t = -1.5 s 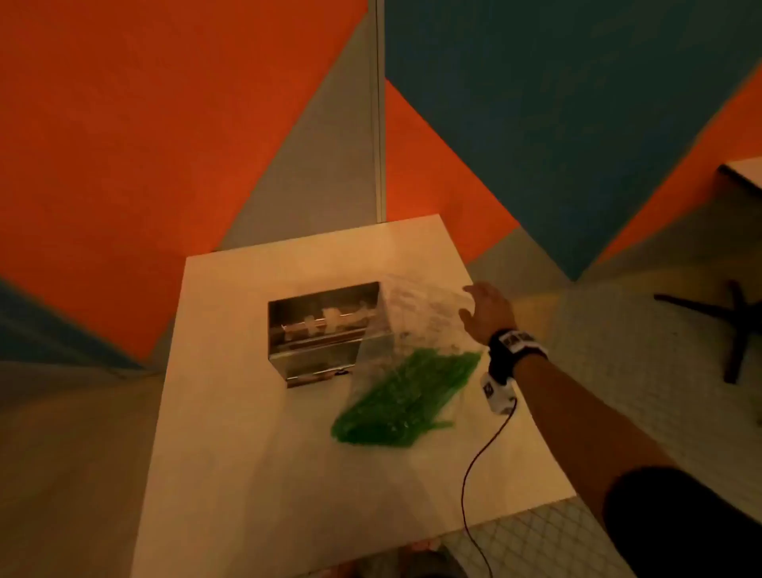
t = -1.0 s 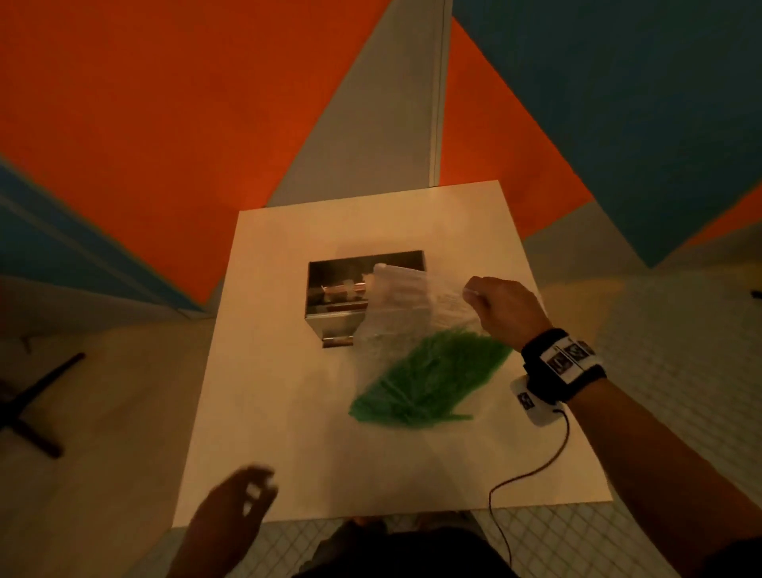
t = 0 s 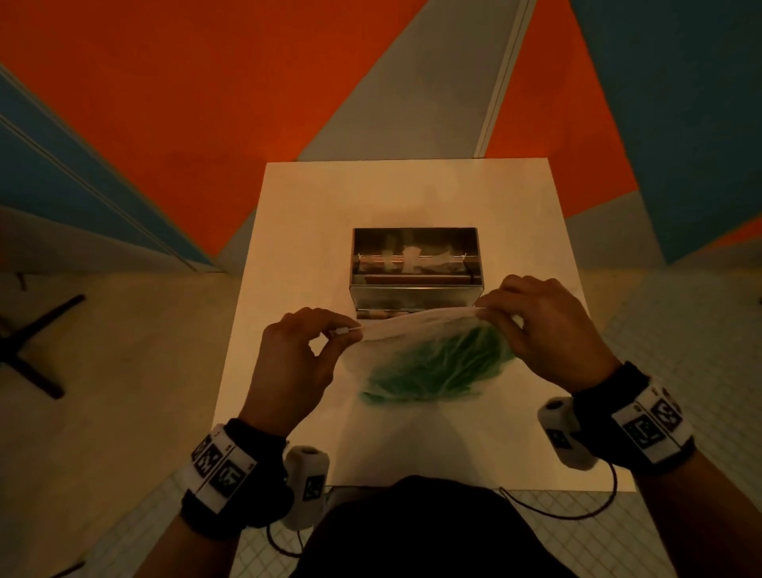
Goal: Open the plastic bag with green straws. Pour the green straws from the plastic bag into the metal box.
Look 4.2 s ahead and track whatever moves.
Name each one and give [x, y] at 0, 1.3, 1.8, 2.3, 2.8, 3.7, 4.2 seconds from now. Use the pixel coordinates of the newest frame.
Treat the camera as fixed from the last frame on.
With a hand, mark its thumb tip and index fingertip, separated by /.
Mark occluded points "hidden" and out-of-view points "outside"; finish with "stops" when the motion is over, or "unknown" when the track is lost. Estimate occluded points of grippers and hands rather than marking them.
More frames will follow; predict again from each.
clear plastic zip bag: [423, 352] [376, 356] [369, 358] [371, 347] [385, 356] [371, 318] [366, 351]
bunch of green straws: [438, 366] [375, 371] [370, 375] [377, 367] [384, 368] [386, 341] [371, 366]
left hand: [357, 330]/[359, 328] [326, 358]/[315, 359] [301, 366]/[293, 364] [298, 375]/[294, 367] [289, 371]/[288, 366] [369, 382]/[355, 326] [363, 421]/[364, 386]
right hand: [482, 314]/[473, 310] [449, 289]/[451, 282] [465, 304]/[458, 276] [464, 318]/[464, 316] [424, 414]/[444, 354] [365, 386]/[382, 339] [356, 413]/[380, 368]

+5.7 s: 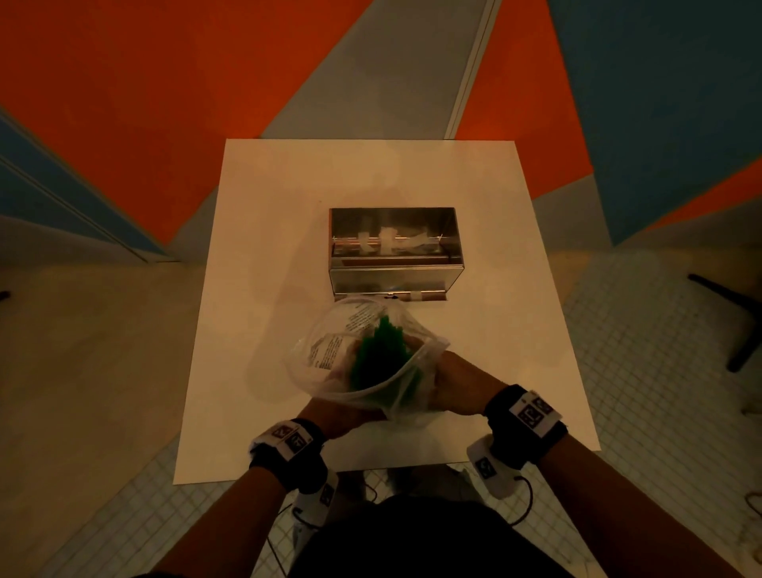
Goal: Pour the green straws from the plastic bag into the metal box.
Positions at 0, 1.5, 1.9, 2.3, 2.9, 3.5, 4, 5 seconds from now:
clear plastic zip bag: [369, 360] [346, 354] [341, 351] [347, 336] [361, 318] [371, 310] [370, 309] [410, 286]
bunch of green straws: [383, 361] [350, 346] [345, 342] [347, 335] [370, 333] [379, 324] [376, 320] [415, 291]
left hand: [391, 411]/[376, 373] [377, 391]/[347, 362] [374, 386]/[341, 352] [367, 366]/[341, 345] [341, 335]/[336, 320] [360, 346]/[341, 317] [389, 355]/[361, 321] [386, 327]/[375, 304]
right hand: [404, 400]/[394, 350] [401, 360]/[404, 367] [407, 371]/[398, 349] [418, 341]/[422, 344] [442, 331]/[440, 335] [418, 326]/[427, 329] [398, 333]/[397, 336] [416, 332]/[415, 287]

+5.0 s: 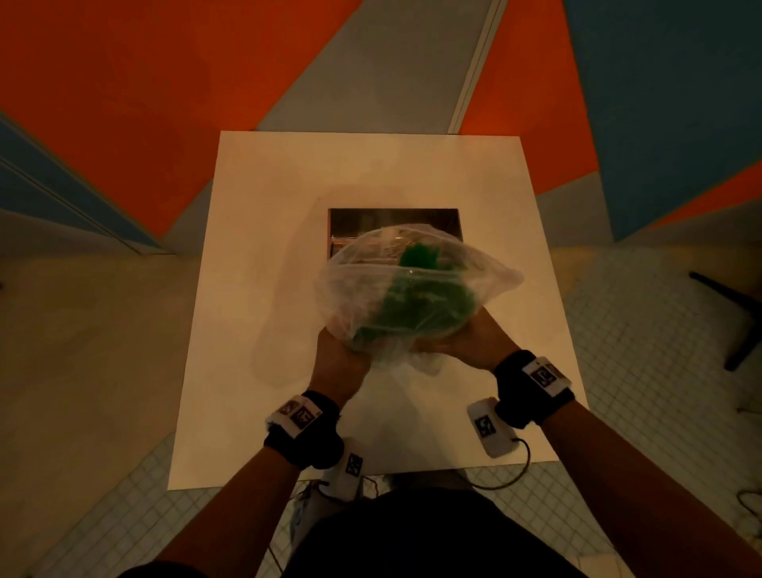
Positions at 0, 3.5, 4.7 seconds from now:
clear plastic zip bag: [412, 294] [473, 365] [460, 256]
bunch of green straws: [417, 300] [447, 288] [400, 242]
left hand: [387, 337]/[376, 313] [465, 359]/[455, 332] [444, 230]/[476, 227]
right hand: [418, 343]/[417, 295] [479, 382]/[464, 333] [447, 252]/[419, 222]

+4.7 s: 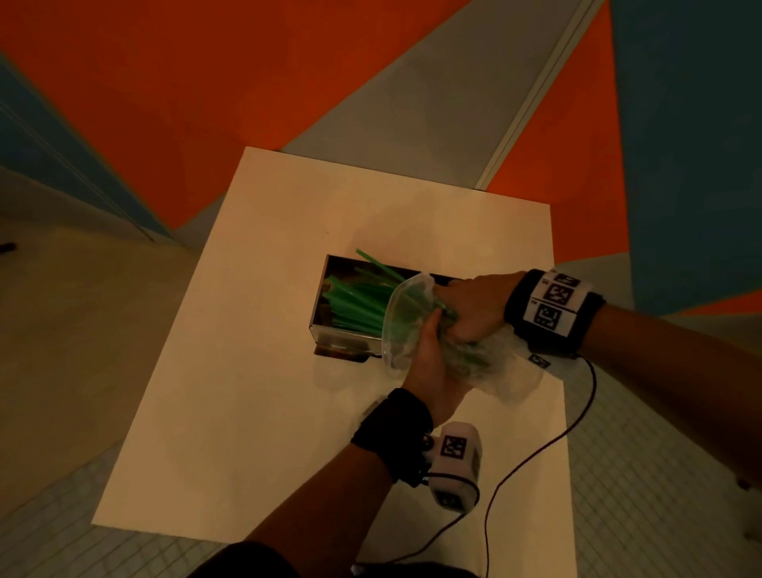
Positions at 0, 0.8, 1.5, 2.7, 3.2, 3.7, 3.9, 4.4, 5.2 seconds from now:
clear plastic zip bag: [452, 342] [438, 322] [439, 329] [422, 323] [428, 322] [427, 320] [422, 314] [422, 310] [416, 313]
bunch of green straws: [391, 312] [378, 304] [381, 307] [375, 303] [377, 301] [381, 301] [384, 303] [385, 302] [397, 306]
left hand: [440, 311]/[477, 312] [403, 293]/[451, 294] [412, 302]/[452, 307] [405, 296]/[448, 295] [437, 293]/[454, 295] [416, 298]/[455, 305] [410, 298]/[454, 301] [430, 300]/[457, 311] [382, 290]/[385, 262]
right hand: [437, 338]/[417, 293] [423, 303]/[414, 283] [421, 315]/[401, 274] [415, 296]/[396, 293] [432, 293]/[404, 293] [427, 295]/[403, 288] [432, 284]/[459, 253] [443, 296]/[451, 291] [443, 299]/[450, 281]

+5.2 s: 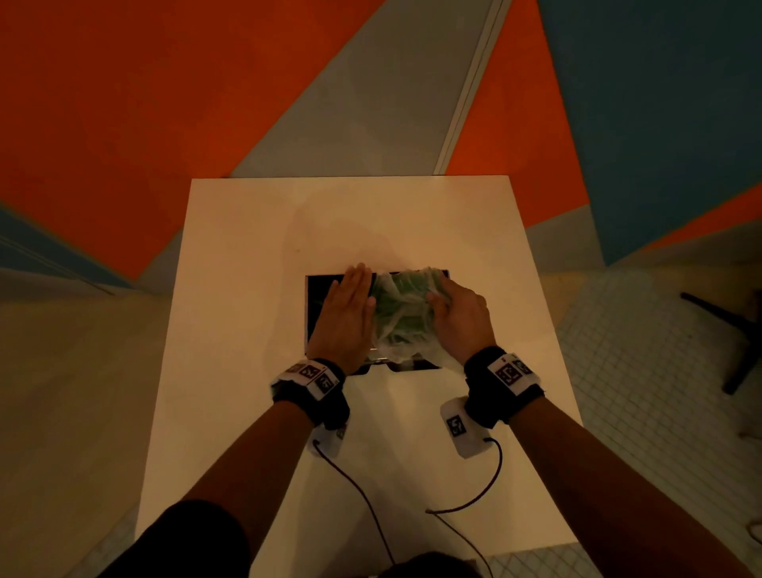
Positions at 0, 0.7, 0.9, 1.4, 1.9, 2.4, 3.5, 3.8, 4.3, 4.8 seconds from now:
clear plastic zip bag: [408, 315] [412, 311] [433, 310] [453, 298] [462, 289] [476, 299] [476, 293] [485, 289] [507, 286] [520, 284]
left hand: [370, 300]/[366, 270] [374, 301]/[370, 270] [378, 302]/[375, 272] [396, 297]/[382, 272] [444, 292]/[411, 254] [452, 301]/[421, 263] [461, 292]/[435, 259] [460, 305]/[429, 260] [465, 309]/[431, 265] [459, 294]/[433, 264]
right hand: [432, 295]/[435, 275] [443, 284]/[430, 275] [466, 277]/[451, 272] [473, 248]/[470, 248] [464, 290]/[486, 267] [508, 269]/[496, 254] [509, 255]/[487, 231] [523, 255]/[500, 226] [549, 242]/[528, 221] [562, 232]/[549, 202]

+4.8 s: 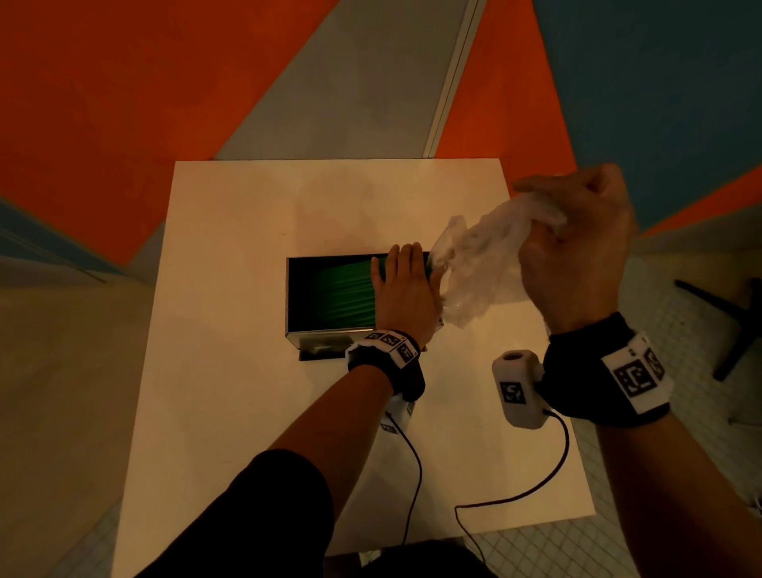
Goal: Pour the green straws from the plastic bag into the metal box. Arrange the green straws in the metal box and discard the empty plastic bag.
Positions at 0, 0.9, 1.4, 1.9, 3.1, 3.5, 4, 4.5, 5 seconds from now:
clear plastic zip bag: [488, 259] [538, 223] [581, 238] [540, 384] [368, 430] stops
left hand: [441, 276]/[416, 246] [437, 299]/[423, 245] [463, 287]/[431, 247] [376, 326]/[358, 277] [302, 325]/[297, 294] [318, 318]/[321, 290] [347, 323]/[339, 264] [347, 321]/[344, 266] [325, 309]/[335, 265]
right hand: [536, 208]/[524, 177] [641, 171]/[608, 138] [689, 171]/[667, 134] [668, 339]/[669, 312] [377, 338]/[381, 309] [382, 284]/[376, 288] [371, 317]/[362, 266] [382, 310]/[370, 268] [389, 323]/[375, 268]

